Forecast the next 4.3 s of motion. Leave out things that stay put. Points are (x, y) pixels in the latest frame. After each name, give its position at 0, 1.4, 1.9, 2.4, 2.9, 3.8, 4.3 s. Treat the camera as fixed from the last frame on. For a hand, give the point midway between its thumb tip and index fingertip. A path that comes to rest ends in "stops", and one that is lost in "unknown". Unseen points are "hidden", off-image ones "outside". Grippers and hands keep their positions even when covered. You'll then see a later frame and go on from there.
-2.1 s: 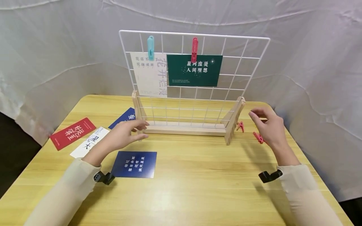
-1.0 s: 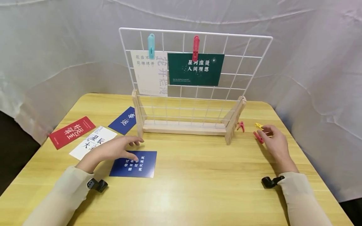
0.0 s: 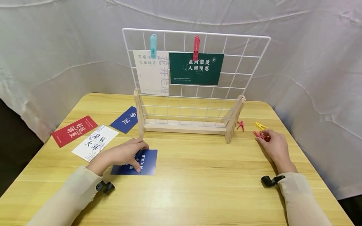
dark blue card with four lines of white text: (135, 162) (138, 160) (137, 161) (137, 159) (136, 161) (144, 141) (153, 138)
red clothespin: (261, 136) (259, 135) (259, 134) (260, 134) (261, 133) (262, 130) (260, 127)
left hand: (146, 160) (148, 147) (146, 147) (143, 147) (138, 149) (144, 132) (153, 129)
right hand: (261, 135) (260, 134) (260, 134) (260, 133) (261, 132) (261, 128) (258, 124)

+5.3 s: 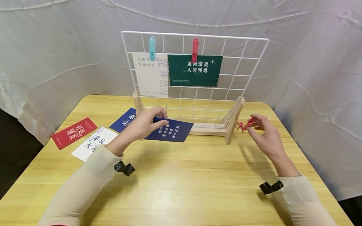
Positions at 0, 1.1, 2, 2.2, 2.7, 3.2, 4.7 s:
dark blue card with four lines of white text: (169, 130) (194, 116) (213, 107) (217, 102) (224, 89) (233, 78) (234, 77)
red clothespin: (251, 123) (255, 109) (259, 98) (260, 92) (265, 74) (267, 60) (252, 52)
left hand: (168, 121) (193, 104) (220, 94) (225, 89) (236, 77) (246, 65) (250, 55)
right hand: (250, 121) (255, 108) (260, 97) (262, 90) (268, 73) (270, 57) (256, 45)

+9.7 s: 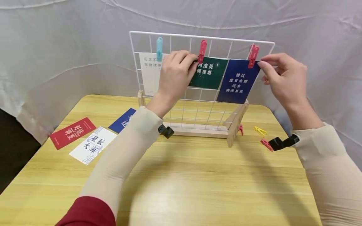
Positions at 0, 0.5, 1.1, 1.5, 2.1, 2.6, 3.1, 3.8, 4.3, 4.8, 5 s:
left hand: (198, 59) (191, 61) (175, 72) (165, 87) (148, 106) (129, 119) (116, 130) (102, 137) (98, 141) (95, 146) (94, 147)
right hand: (261, 62) (266, 73) (269, 89) (270, 98) (269, 115) (269, 129) (269, 136) (269, 142) stops

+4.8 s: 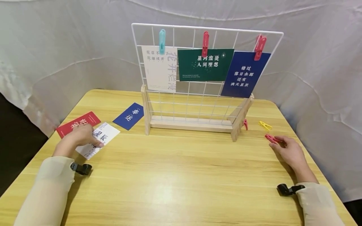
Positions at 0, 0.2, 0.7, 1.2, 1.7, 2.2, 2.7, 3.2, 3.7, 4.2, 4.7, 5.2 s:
white card with four large black characters: (98, 140) (97, 141) (100, 139) (102, 141) (102, 142) (102, 139) (106, 135) (112, 129) (118, 125) (126, 121) (135, 119) (144, 116)
red clothespin: (273, 139) (272, 139) (272, 139) (272, 139) (271, 139) (272, 139) (271, 138) (271, 138) (270, 136) (266, 135) (263, 132) (259, 129)
left hand: (99, 141) (99, 142) (112, 132) (112, 133) (105, 126) (104, 119) (105, 115) (104, 111) (107, 108) (114, 108) (123, 107) (133, 104)
right hand: (273, 140) (273, 140) (272, 140) (275, 139) (273, 140) (274, 140) (274, 139) (275, 138) (275, 136) (271, 135) (268, 132) (264, 129)

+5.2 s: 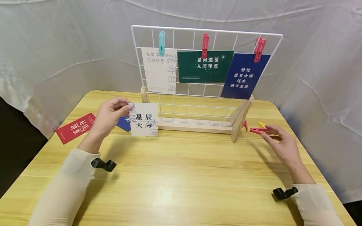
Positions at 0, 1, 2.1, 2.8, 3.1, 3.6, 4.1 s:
white card with four large black characters: (144, 120) (166, 113) (172, 108) stops
red clothespin: (259, 131) (228, 118) (191, 101) (189, 92) (186, 91) (180, 90) (177, 94)
left hand: (133, 106) (157, 100) (164, 96) (166, 97) (165, 97) stops
right hand: (264, 131) (233, 118) (194, 100) (191, 90) (188, 88) (181, 88) (176, 90)

